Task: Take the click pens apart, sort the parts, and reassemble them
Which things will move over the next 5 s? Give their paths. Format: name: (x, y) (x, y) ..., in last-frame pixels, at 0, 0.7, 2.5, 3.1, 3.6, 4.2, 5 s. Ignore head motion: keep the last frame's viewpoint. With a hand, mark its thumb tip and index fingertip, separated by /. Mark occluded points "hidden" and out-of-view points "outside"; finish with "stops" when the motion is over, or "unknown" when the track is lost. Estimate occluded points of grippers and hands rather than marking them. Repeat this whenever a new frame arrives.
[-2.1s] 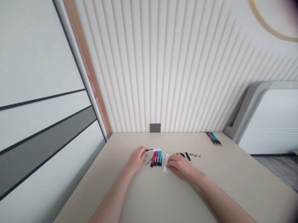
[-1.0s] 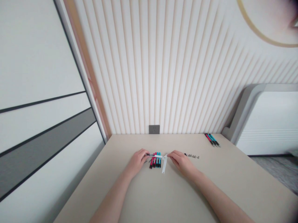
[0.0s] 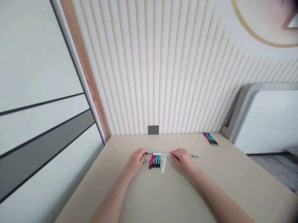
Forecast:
white click pen barrel: (153, 154) (154, 155) (147, 149) (150, 152) (154, 154) stops
white ink refill: (166, 154) (165, 155) (155, 148) (159, 152) (164, 154) stops
left hand: (147, 155)/(148, 156) (149, 156)/(150, 157) (141, 152)/(142, 151) (145, 154)/(146, 154) (149, 156)/(150, 156) stops
right hand: (171, 156)/(169, 156) (171, 157)/(168, 157) (149, 162)/(147, 164) (148, 167)/(148, 169) (177, 153)/(176, 154) stops

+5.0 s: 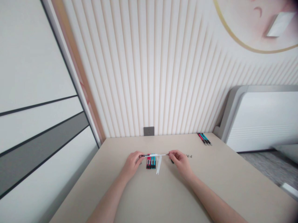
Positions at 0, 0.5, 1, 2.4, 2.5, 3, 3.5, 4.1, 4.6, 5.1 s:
white click pen barrel: (149, 155) (148, 155) (149, 157) (149, 155) (149, 155) (149, 155) (149, 155) (153, 160) stops
black pen grip: hidden hidden hidden (171, 152) (170, 152) (172, 153) (169, 153) (166, 160) stops
left hand: (144, 157)/(145, 158) (143, 157)/(144, 157) (144, 158)/(145, 158) (144, 157)/(145, 157) (144, 157)/(145, 157) (144, 157)/(145, 158) (144, 157)/(145, 158) (148, 162)/(149, 161) stops
right hand: (170, 154)/(169, 155) (169, 155)/(168, 156) (167, 158)/(166, 160) (171, 154)/(170, 149) (171, 154)/(169, 150) (172, 153)/(175, 152) (171, 154)/(174, 154) (169, 157)/(169, 166) (167, 159)/(167, 165) (168, 159)/(167, 165)

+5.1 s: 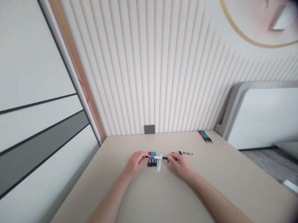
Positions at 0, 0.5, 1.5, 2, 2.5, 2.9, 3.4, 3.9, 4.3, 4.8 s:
silver pen tip: hidden hidden hidden hidden (177, 149) (171, 151) (170, 153) stops
right hand: (169, 157)/(168, 162) (171, 154)/(169, 163) (170, 156)/(169, 161) (184, 150)/(182, 150) (178, 148)/(177, 150) (173, 152)/(171, 151) (172, 154)/(169, 154) (170, 156)/(170, 162) (171, 155)/(170, 154) (171, 156)/(169, 154)

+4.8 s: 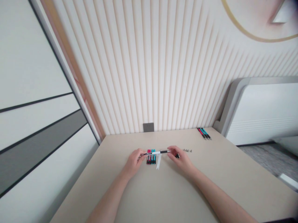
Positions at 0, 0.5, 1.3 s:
black pen grip: (163, 152) (164, 153) (165, 158)
silver pen tip: (169, 151) (169, 153) (169, 159)
right hand: (169, 153)/(168, 151) (169, 154)/(166, 155) (168, 154)/(173, 168)

